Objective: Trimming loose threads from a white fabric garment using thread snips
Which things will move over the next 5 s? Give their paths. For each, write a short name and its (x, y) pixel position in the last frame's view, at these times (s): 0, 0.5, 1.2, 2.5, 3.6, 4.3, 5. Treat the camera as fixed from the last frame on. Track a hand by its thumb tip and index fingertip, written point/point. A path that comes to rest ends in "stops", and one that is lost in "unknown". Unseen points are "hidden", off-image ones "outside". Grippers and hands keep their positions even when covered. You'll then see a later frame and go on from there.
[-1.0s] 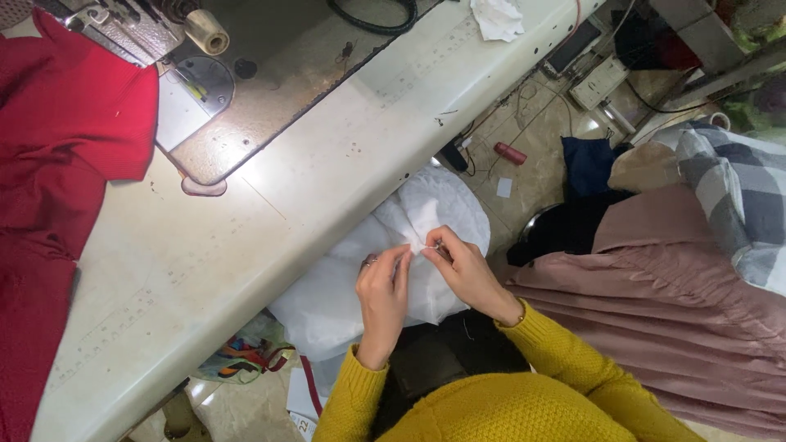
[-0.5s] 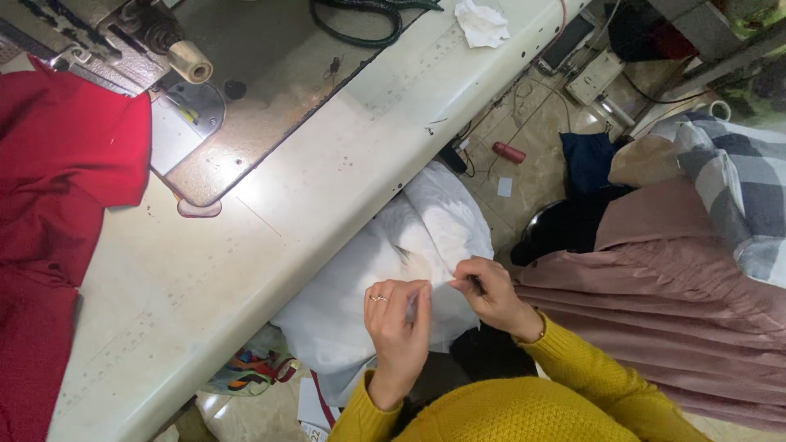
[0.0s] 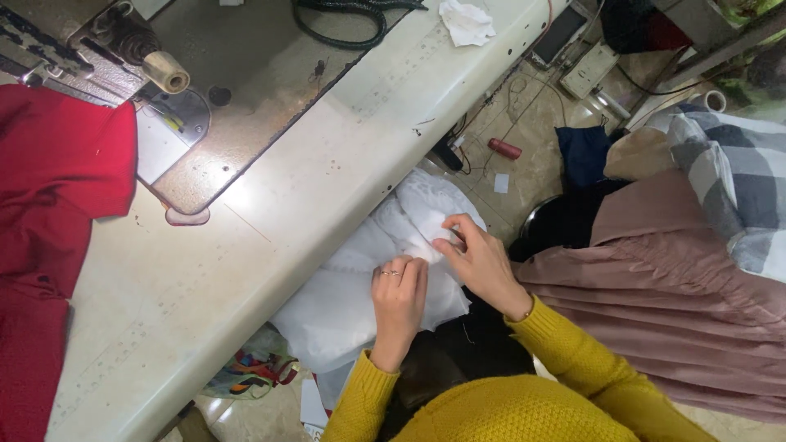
small metal thread snips: (458, 238) (464, 235) (472, 231) (433, 258) (441, 251) (448, 256) (449, 249)
left hand: (423, 262)/(422, 267) (426, 262)/(427, 264) (424, 253)/(426, 258) (413, 251)/(415, 253) (410, 251)/(413, 254) (416, 252)/(407, 251) (409, 252)/(409, 256)
right hand: (437, 241)/(446, 228) (444, 226)/(442, 230) (466, 235)/(455, 213) (433, 265)/(422, 242) (439, 255)/(432, 240) (430, 254)/(431, 252) (432, 246)/(432, 245)

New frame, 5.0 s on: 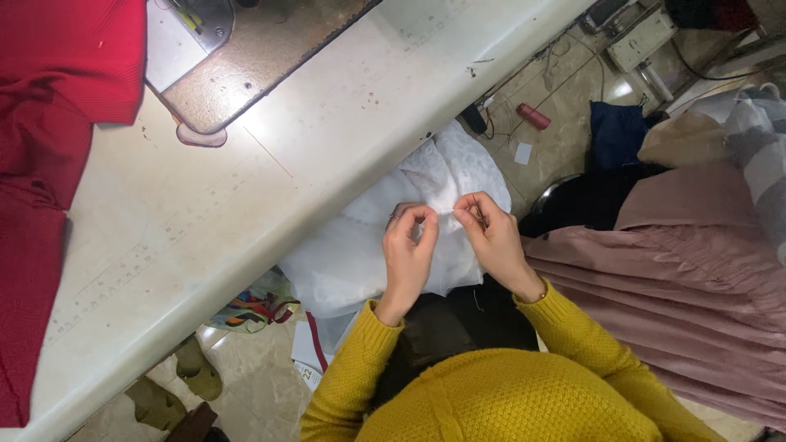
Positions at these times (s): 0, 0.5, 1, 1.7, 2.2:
small metal thread snips: (476, 216) (468, 229) (473, 224) (449, 226) (447, 225)
right hand: (458, 211)/(458, 210) (448, 227)/(449, 225) (452, 223)/(453, 220) (451, 233)/(444, 211) (448, 234)/(443, 214)

